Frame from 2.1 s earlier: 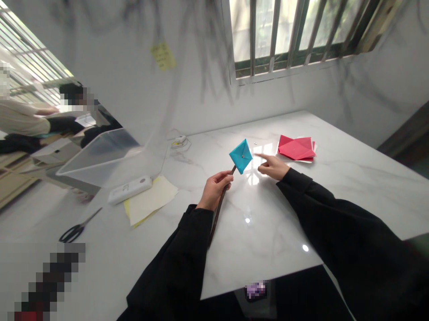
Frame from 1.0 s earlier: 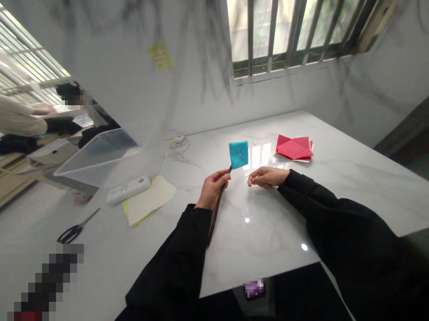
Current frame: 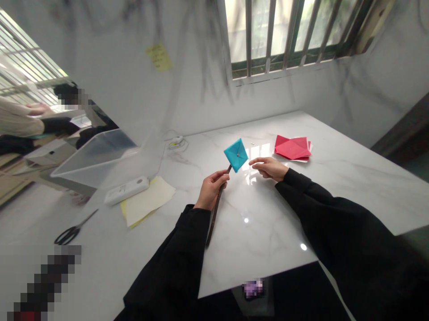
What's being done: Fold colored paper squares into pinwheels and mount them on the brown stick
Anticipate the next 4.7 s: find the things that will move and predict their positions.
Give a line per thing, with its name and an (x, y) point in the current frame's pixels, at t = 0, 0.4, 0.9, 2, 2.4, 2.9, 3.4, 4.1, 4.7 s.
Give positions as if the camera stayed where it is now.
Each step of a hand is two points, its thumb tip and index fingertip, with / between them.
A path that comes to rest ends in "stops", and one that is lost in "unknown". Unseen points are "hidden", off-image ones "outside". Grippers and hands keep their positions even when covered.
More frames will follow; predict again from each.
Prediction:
blue paper square: (237, 155) (238, 156) (237, 155) (237, 155) (236, 155) (238, 155) (238, 156) (239, 155) (215, 146)
brown stick: (216, 207) (216, 207) (216, 207) (216, 208) (217, 207) (217, 207) (216, 207) (216, 207) (224, 200)
small metal pin: (238, 155) (239, 156) (238, 155) (238, 156) (237, 156) (239, 155) (239, 156) (239, 156) (213, 145)
left hand: (231, 176)/(230, 172) (231, 176)/(230, 173) (231, 176)/(229, 173) (231, 176)/(230, 172) (231, 176)/(229, 172) (232, 176)/(229, 172) (231, 176)/(229, 172) (232, 176)/(230, 173) (220, 170)/(219, 167)
right hand: (250, 167)/(249, 166) (249, 170)/(246, 162) (252, 166)/(252, 164) (253, 162)/(255, 155) (243, 181)/(242, 186) (255, 162)/(261, 151) (253, 193)/(252, 198) (257, 166)/(262, 147) (232, 192)/(231, 195)

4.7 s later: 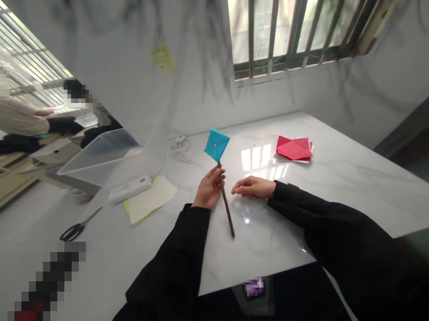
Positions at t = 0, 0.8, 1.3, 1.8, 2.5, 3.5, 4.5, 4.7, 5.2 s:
blue paper square: (217, 145) (218, 163) (216, 168) (222, 172) (223, 171) (221, 172) (224, 175) stops
brown stick: (225, 200) (243, 225) (240, 226) (236, 232) (227, 231) (251, 206) (254, 209) stops
small metal pin: (215, 144) (218, 162) (216, 168) (222, 172) (226, 169) (223, 172) (226, 174) stops
left hand: (222, 169)/(221, 167) (215, 166)/(217, 168) (213, 165)/(214, 170) (221, 170)/(221, 173) (221, 169)/(222, 172) (222, 172)/(220, 169) (226, 174)/(224, 172) stops
right hand: (233, 191)/(233, 195) (233, 223)/(238, 227) (231, 168)/(231, 172) (225, 174)/(226, 173) (225, 173)/(226, 173) (228, 169)/(232, 160) (227, 174)/(228, 176) stops

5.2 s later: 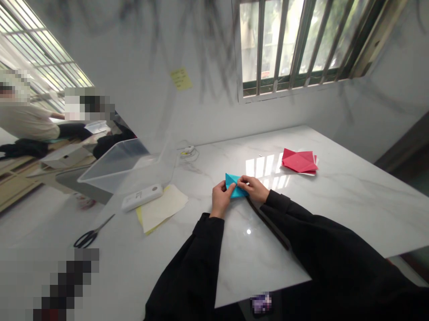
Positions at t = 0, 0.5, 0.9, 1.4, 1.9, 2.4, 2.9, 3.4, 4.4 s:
blue paper square: (235, 185) (232, 183) (227, 180) (228, 181) (240, 181) (239, 178) (243, 176) (242, 179) (242, 183)
small metal pin: (237, 184) (248, 179) (254, 175) (262, 157) hidden hidden hidden hidden hidden
left hand: (237, 184)/(234, 185) (231, 181)/(229, 180) (223, 181)/(222, 181) (224, 180)/(224, 181) (243, 186)/(236, 177) (232, 181)/(223, 177) (233, 184)/(229, 184) (234, 186)/(230, 177) (226, 180)/(224, 171)
right hand: (237, 183)/(239, 187) (256, 173)/(255, 176) (256, 175)/(256, 173) (265, 159)/(263, 159) (243, 187)/(248, 165) (259, 178)/(253, 176) (257, 181)/(252, 166) (256, 177)/(252, 168) (255, 176)/(253, 169)

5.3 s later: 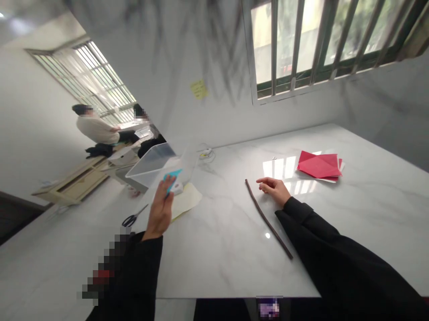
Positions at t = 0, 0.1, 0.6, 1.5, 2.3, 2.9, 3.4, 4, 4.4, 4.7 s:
blue paper square: (172, 179) (184, 203) (182, 198) (185, 201) stops
red paper square: (319, 165) (319, 165) (319, 165) (318, 161) (322, 161) (266, 158) (243, 174) (251, 181) stops
left hand: (175, 194)/(175, 180) (193, 207)/(195, 198) (197, 199)/(195, 192) (225, 185)/(228, 186) (228, 183)/(231, 185) (229, 178)/(235, 174) (240, 181)/(237, 177) (238, 180)/(238, 174) (241, 183)/(233, 172) (244, 183)/(240, 175)
right hand: (260, 185)/(257, 183) (260, 185)/(257, 183) (260, 183)/(257, 183) (308, 173)/(312, 161) (316, 164)/(318, 165) (261, 176)/(259, 174) (257, 177)/(265, 164) (260, 180)/(260, 176) (272, 167)/(261, 181) (262, 177)/(261, 180)

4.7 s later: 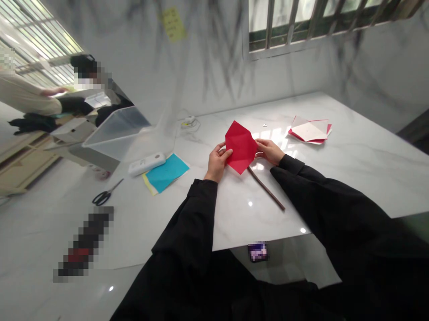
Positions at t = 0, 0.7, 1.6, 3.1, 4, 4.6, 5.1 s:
left hand: (234, 150)/(228, 144) (240, 154)/(237, 151) (243, 157)/(241, 152) (235, 156)/(231, 139) (243, 153)/(239, 151) (241, 152)/(228, 142) (240, 152)/(238, 150)
right hand: (252, 143)/(249, 148) (246, 152)/(244, 154) (248, 152)/(247, 155) (247, 148)/(249, 152) (242, 149)/(241, 155) (242, 150)/(243, 156) (248, 143)/(249, 153)

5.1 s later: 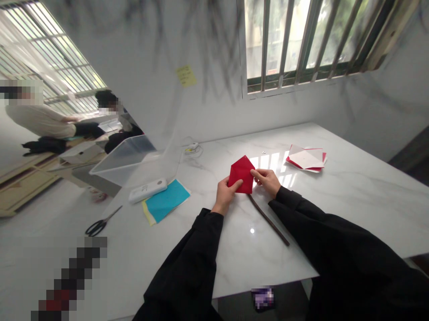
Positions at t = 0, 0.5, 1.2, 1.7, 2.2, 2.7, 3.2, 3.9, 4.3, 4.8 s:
red paper square: (241, 175) (247, 168) (247, 167) (245, 181) (241, 184) (242, 183) (236, 174) (235, 173) (234, 173) (236, 178)
left hand: (243, 179)/(241, 176) (241, 177)/(238, 178) (240, 175)/(238, 176) (242, 180)/(241, 180) (243, 182)/(243, 180) (241, 178)/(241, 177) (232, 172)/(230, 171) (230, 172)/(228, 172) (230, 172)/(228, 172) (237, 175)/(234, 174)
right hand: (251, 170)/(252, 179) (246, 176)/(248, 179) (245, 175)/(248, 179) (255, 166)/(250, 172) (249, 176)/(244, 178) (246, 178)/(244, 182) (244, 179)/(247, 187) (251, 168)/(250, 172) (245, 177)/(251, 178) (244, 177)/(245, 179)

